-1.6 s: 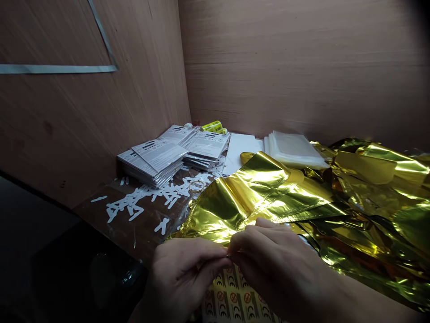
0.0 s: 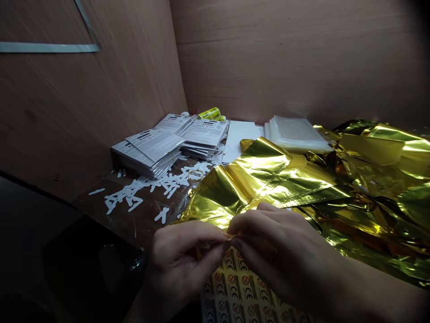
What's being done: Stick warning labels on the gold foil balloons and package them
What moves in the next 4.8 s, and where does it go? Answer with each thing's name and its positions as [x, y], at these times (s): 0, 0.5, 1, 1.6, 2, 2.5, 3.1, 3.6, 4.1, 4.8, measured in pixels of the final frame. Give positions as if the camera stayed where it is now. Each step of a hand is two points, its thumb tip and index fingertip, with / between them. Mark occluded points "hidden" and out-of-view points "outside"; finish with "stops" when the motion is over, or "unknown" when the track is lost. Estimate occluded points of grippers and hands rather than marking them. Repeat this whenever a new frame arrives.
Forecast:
sheet of warning labels: [242, 291] [244, 295] [254, 309] outside outside outside outside outside outside outside
gold foil balloon: [261, 181] [261, 181] [261, 181] [261, 181] [261, 181] [265, 184] [266, 183] [268, 183] [269, 184] [274, 186]
left hand: [224, 244]/[228, 243] [226, 243]/[228, 236] [223, 242]/[238, 236] [219, 268]/[237, 266] [186, 235]/[181, 222] [192, 234]/[184, 218] [192, 235]/[184, 221] [194, 232]/[186, 220] [200, 241]/[193, 219] [202, 268]/[202, 244]
right hand: [240, 240]/[232, 240] [242, 236]/[241, 248] [245, 233]/[242, 243] [238, 243]/[247, 257] [242, 253]/[256, 268] [237, 255]/[249, 268] [235, 256]/[248, 270] [236, 257]/[251, 271] [238, 255]/[249, 268] [248, 266]/[249, 272]

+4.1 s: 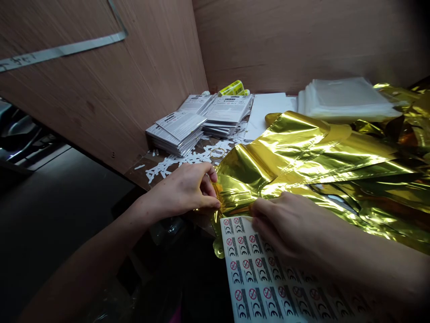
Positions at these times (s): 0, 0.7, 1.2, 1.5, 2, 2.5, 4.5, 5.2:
sheet of warning labels: [286, 283] [320, 309] outside outside outside hidden outside [348, 291]
gold foil balloon: [296, 159] [309, 160] [292, 164] [281, 177] [293, 147] [286, 149] outside outside
left hand: [221, 205]/[214, 187] [222, 223]/[222, 206] [216, 255]/[237, 246] [219, 252]/[237, 247] [255, 164]/[259, 158] [242, 184]/[246, 170] outside [272, 232]/[263, 209]
right hand: [255, 219]/[266, 231] [265, 227]/[266, 233] [342, 231]/[369, 243] [390, 206]/[413, 212] outside unknown

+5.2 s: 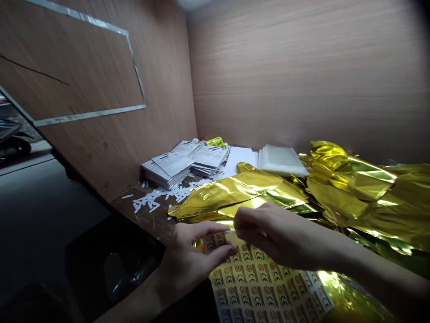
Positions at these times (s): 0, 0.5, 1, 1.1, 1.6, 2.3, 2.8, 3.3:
sheet of warning labels: [265, 280] [247, 266] [235, 266] [235, 266] [233, 268] [237, 271] [243, 278] [243, 278]
left hand: [232, 251]/[227, 234] [228, 245]/[221, 225] [228, 247]/[219, 228] [226, 245]/[218, 229] [225, 243]/[221, 235] [227, 240]/[226, 230] [225, 241]/[226, 237] [199, 247]/[197, 246]
right hand: [241, 234]/[251, 242] [231, 232]/[229, 236] [227, 234]/[228, 240] [227, 234]/[227, 240] [228, 236]/[228, 245] [239, 237]/[234, 248] [244, 243]/[237, 246] [234, 240]/[240, 248]

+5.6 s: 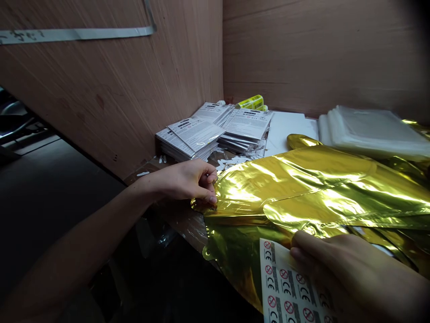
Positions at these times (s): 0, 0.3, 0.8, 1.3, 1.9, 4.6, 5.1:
sheet of warning labels: hidden [302, 298] outside outside outside hidden hidden
gold foil balloon: [316, 188] [321, 188] [335, 189] [327, 187] [343, 194] outside outside
left hand: [219, 203]/[206, 184] [218, 204]/[210, 187] [221, 217]/[219, 187] [223, 207]/[214, 183] [223, 266]/[236, 224] unknown

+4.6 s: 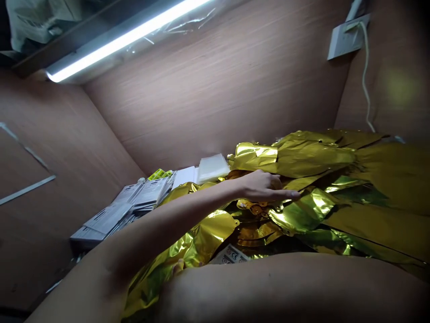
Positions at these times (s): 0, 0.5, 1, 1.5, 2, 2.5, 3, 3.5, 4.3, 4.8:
sheet of warning labels: hidden outside [164, 307] [150, 295] [139, 299] [136, 297] [141, 301] [172, 306] [189, 304] [186, 306]
gold foil balloon: [299, 170] [267, 168] stops
gold foil balloon: [195, 235] [195, 235] [195, 235] [195, 235] [195, 235] [195, 235] [195, 235] [195, 235] [195, 235] [201, 216]
left hand: [295, 193]/[278, 198] [178, 215]/[182, 215] [153, 306]/[164, 291] [142, 278]/[146, 287] [140, 286]/[138, 285] [140, 277]/[133, 264] [142, 276]/[138, 268] [116, 322]/[111, 317] [132, 288]/[134, 288] [135, 289]/[136, 289]

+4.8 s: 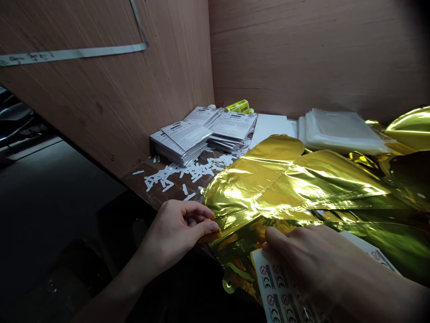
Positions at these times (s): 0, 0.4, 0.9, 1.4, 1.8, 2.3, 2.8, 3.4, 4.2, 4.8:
sheet of warning labels: [296, 292] [299, 295] [300, 292] [303, 291] [311, 299] hidden hidden outside [363, 299] [347, 279]
gold foil balloon: [288, 181] [287, 184] [286, 182] [289, 178] [297, 183] [305, 207] [332, 199] [320, 198] [350, 44] outside
left hand: [218, 223]/[212, 219] [219, 226]/[213, 223] [219, 228]/[206, 224] [214, 218]/[202, 223] [203, 258]/[222, 256] [213, 213]/[223, 215] [262, 193]/[285, 204] [282, 202]/[315, 213] unknown
right hand: [283, 252]/[282, 261] [282, 249]/[282, 257] [278, 245]/[279, 256] [274, 245]/[275, 256] [276, 248]/[279, 257] unknown

